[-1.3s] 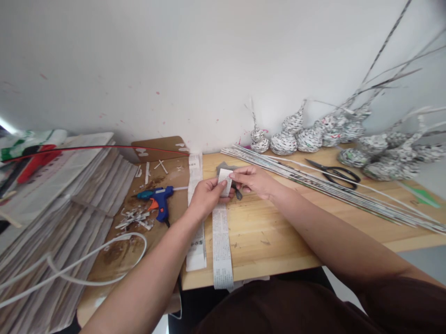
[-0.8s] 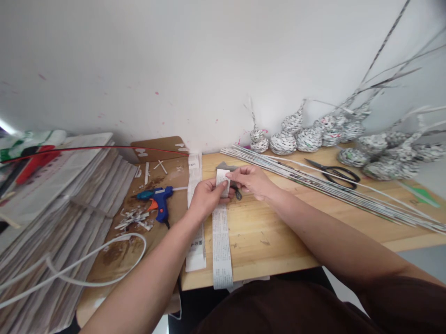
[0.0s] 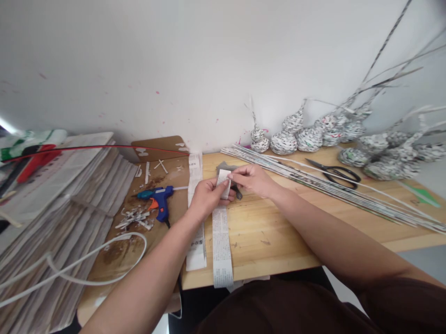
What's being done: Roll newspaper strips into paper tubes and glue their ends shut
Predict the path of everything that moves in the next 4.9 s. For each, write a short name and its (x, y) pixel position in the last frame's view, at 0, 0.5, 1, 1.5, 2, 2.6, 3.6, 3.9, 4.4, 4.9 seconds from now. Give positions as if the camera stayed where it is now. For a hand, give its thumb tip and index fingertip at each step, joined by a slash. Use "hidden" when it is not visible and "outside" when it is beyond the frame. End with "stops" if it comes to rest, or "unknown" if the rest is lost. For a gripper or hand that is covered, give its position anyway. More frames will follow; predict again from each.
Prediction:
newspaper strip: (221, 232) (221, 232) (222, 232) (221, 233) (223, 233) (225, 233) (226, 234) (225, 235) (252, 233) (256, 234)
grey cloth: (233, 183) (233, 183) (233, 183) (233, 183) (233, 183) (233, 183) (233, 183) (233, 183) (238, 175) (236, 173)
left hand: (232, 180)/(234, 188) (233, 182)/(234, 186) (235, 184)/(234, 189) (235, 183)/(233, 184) (234, 182)/(234, 190) (236, 186)/(235, 188) (238, 186)/(239, 189) (230, 178)/(233, 194) (240, 179)/(239, 171) (238, 166)/(234, 176)
right hand: (228, 176)/(229, 182) (227, 173)/(230, 180) (225, 173)/(230, 179) (224, 176)/(233, 181) (223, 178)/(225, 181) (224, 177)/(231, 180) (223, 180)/(230, 183) (236, 175)/(242, 180) (244, 188)/(246, 188) (244, 186)/(246, 185)

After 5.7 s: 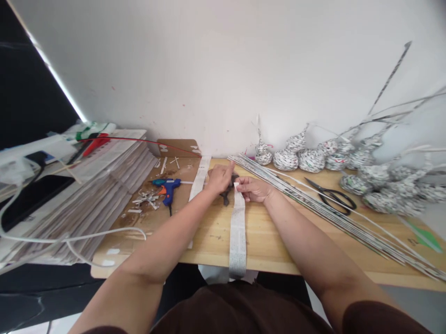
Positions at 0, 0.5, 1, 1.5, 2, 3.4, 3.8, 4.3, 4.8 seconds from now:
newspaper strip: (238, 232) (228, 229) (219, 229) stops
grey cloth: (229, 185) (224, 175) (229, 181) (232, 174) (222, 172) stops
left hand: (234, 162)/(234, 178) (228, 190)/(230, 181) (224, 186)/(225, 186) (228, 183)/(230, 183) (228, 183)/(229, 184) (231, 188)/(231, 186) (230, 187)/(232, 188) (232, 192)/(232, 191) (233, 193)/(232, 192)
right hand: (237, 188)/(239, 188) (225, 181)/(232, 185) (230, 180)/(230, 180) (235, 179)/(234, 169) (224, 176)/(223, 183) (226, 180)/(226, 184) (225, 179)/(227, 184) (224, 180)/(228, 184) (221, 181)/(230, 185)

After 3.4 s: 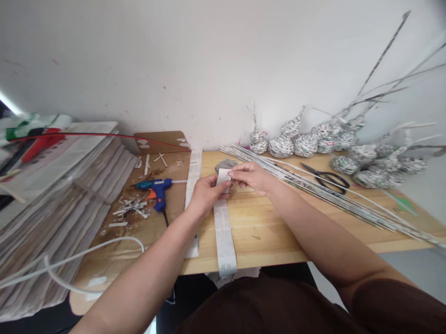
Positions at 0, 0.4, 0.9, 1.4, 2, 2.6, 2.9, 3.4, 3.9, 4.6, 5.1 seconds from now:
left hand: (235, 182)/(233, 180) (233, 182)/(234, 182) (236, 186)/(234, 185) (237, 187)/(234, 186) (232, 181)/(233, 182) (234, 182)/(238, 184) (235, 182)/(235, 182) (237, 185)/(233, 185) (237, 183)/(236, 189) (237, 185)/(237, 187) (239, 186)/(242, 187)

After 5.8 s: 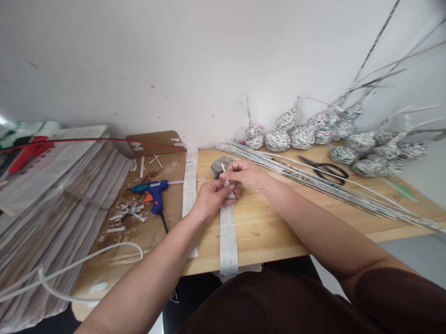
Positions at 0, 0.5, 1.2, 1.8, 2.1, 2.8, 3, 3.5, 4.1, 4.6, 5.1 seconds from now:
left hand: (238, 186)/(238, 186) (237, 184)/(240, 187) (240, 187)/(242, 190) (241, 187)/(243, 192) (241, 187)/(243, 192) (242, 188)/(245, 195) stops
right hand: (220, 176)/(227, 177) (221, 177)/(226, 180) (221, 178)/(227, 181) (222, 179)/(227, 182) (220, 176)/(228, 179) (224, 170)/(230, 176) (222, 175)/(231, 179) (223, 173)/(226, 179) (225, 169)/(230, 176) (222, 177)/(224, 179) (226, 167)/(227, 174)

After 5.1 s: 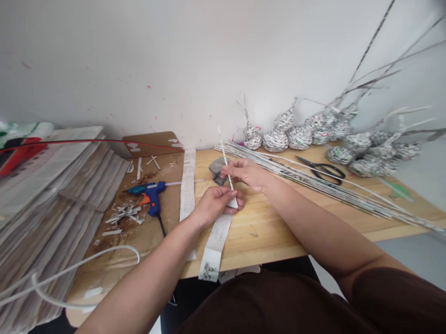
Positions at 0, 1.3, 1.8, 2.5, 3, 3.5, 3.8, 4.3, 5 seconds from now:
newspaper strip: (224, 219) (234, 205) (236, 207) (235, 206) (235, 203) stops
right hand: (223, 168)/(225, 175) (225, 161)/(226, 168) (228, 161)/(230, 165) (225, 164)/(226, 171) (225, 172)/(221, 176) (227, 160)/(227, 168) (224, 170)/(222, 163) unknown

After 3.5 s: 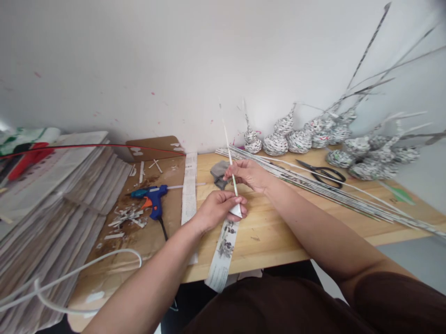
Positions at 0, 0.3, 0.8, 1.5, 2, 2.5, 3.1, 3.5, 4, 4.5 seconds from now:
newspaper strip: (237, 207) (236, 205) (234, 204) (236, 205) (236, 203) (237, 201) (237, 200) (237, 197) (236, 194) (237, 193)
right hand: (229, 164)/(228, 172) (225, 174)/(223, 167) unknown

